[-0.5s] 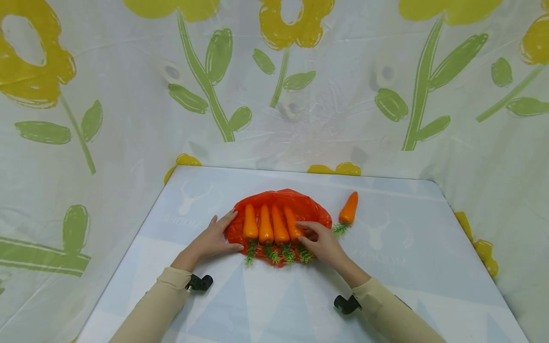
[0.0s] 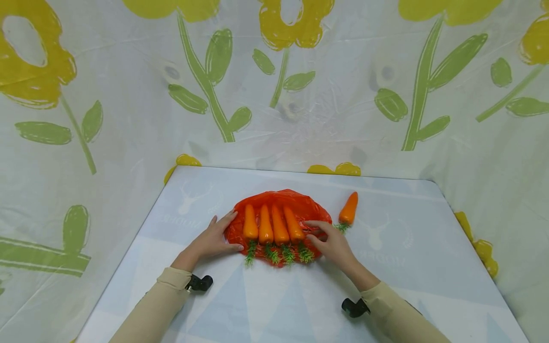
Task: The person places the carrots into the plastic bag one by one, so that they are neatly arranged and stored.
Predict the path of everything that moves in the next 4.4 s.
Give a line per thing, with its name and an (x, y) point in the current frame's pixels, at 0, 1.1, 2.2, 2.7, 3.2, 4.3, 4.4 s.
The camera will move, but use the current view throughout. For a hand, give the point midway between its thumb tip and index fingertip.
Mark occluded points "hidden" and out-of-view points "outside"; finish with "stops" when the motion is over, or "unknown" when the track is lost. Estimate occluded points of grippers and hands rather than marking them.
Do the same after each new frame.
orange toy carrot with green leaves: (348, 211) (348, 211) (349, 209) (349, 209) (355, 216) (361, 221) (359, 221)
right hand: (304, 231) (331, 219) (346, 211) (344, 210) (350, 220) (359, 225) (358, 225)

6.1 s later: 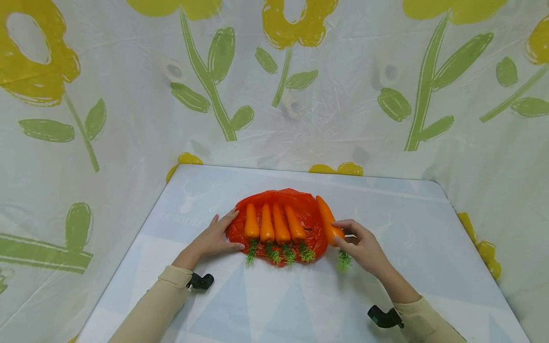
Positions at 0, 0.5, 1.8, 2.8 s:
orange toy carrot with green leaves: (329, 223) (318, 226) (309, 224) (310, 225)
right hand: (331, 233) (318, 234) (308, 233) (318, 229)

